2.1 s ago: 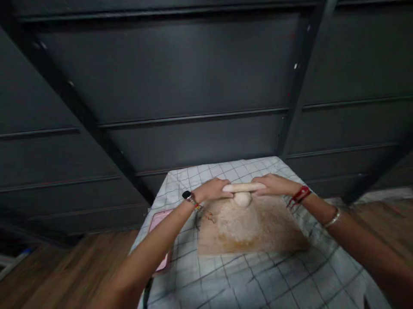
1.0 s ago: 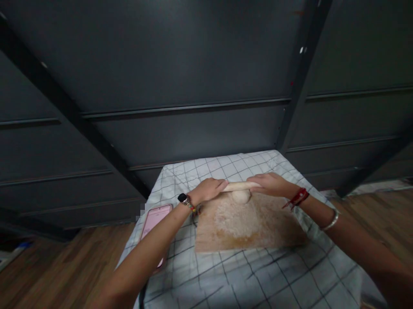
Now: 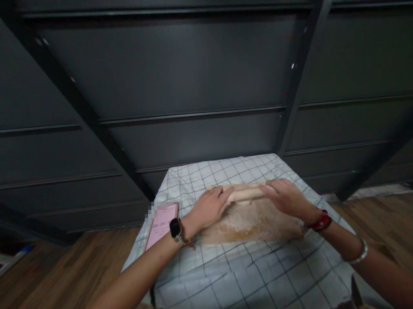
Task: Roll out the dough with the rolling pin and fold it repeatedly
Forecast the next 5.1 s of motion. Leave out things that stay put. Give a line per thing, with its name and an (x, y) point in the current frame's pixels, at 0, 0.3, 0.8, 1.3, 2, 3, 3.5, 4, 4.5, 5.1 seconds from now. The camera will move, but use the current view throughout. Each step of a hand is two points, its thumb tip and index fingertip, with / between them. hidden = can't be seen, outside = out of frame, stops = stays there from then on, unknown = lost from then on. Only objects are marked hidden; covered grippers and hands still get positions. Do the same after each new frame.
wooden rolling pin: (246, 194) (241, 187) (240, 193) (242, 202) (245, 200) (244, 200) (242, 192) (242, 192) (243, 192) (242, 199)
left hand: (229, 201)/(232, 189) (229, 182)/(226, 187) (230, 187)/(234, 178) (229, 197)/(233, 185) (232, 189)/(231, 178) (231, 195)/(232, 183) (230, 184)/(229, 176) (234, 190)/(232, 182) (234, 188)/(231, 181) (233, 194)/(233, 189)
right hand: (267, 194)/(258, 190) (254, 188)/(253, 187) (255, 185)/(256, 186) (255, 202)/(258, 202) (257, 197)/(258, 197) (257, 198)/(257, 198) (250, 192)/(248, 185) (250, 191)/(248, 184) (247, 180)/(247, 179) (250, 198)/(248, 190)

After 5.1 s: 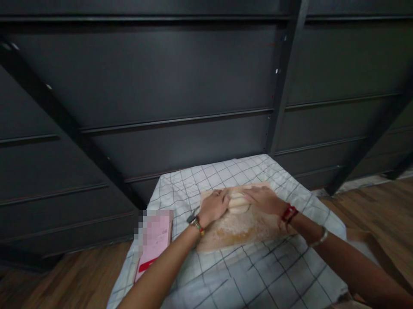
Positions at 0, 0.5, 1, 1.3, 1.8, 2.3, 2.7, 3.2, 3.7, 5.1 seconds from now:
right hand: (246, 201)/(243, 193) (245, 200)/(241, 196) (246, 205)/(243, 197) (241, 188)/(238, 184) (242, 197)/(239, 191) (241, 194)/(238, 189) (242, 195)/(239, 190) (240, 189)/(236, 186) (238, 196)/(237, 187) (240, 204)/(233, 195)

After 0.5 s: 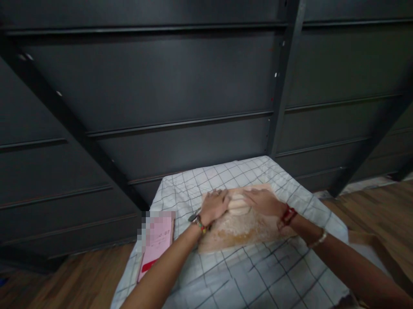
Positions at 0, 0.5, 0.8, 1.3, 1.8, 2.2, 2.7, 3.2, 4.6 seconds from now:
right hand: (246, 200)/(241, 197) (246, 205)/(243, 198) (242, 189)/(239, 185) (243, 198)/(240, 192) (242, 195)/(239, 190) (243, 196)/(239, 191) (240, 190)/(237, 187) (239, 197)/(237, 188) (241, 205)/(234, 196)

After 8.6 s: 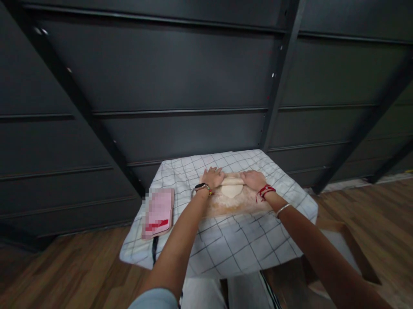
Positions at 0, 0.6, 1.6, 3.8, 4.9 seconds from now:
wooden rolling pin: (233, 182) (232, 190) (230, 177) (229, 176) (229, 181)
left hand: (222, 173)/(222, 170) (221, 186)/(221, 183) (215, 164)/(215, 162) (216, 162)/(216, 162) (218, 176)/(216, 177)
right hand: (243, 177)/(243, 178) (241, 190)/(246, 188) (233, 164)/(234, 164) (233, 162)/(234, 163) (232, 174)/(234, 177)

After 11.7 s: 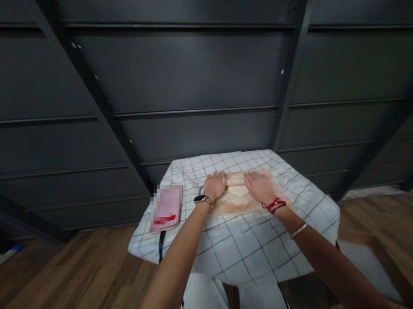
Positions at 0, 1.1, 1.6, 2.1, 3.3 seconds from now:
left hand: (224, 178)/(225, 175) (226, 169)/(223, 162) unknown
right hand: (245, 180)/(245, 178) (248, 172)/(245, 172) (250, 176)/(247, 174) (251, 178)/(247, 176) (250, 180)/(252, 183)

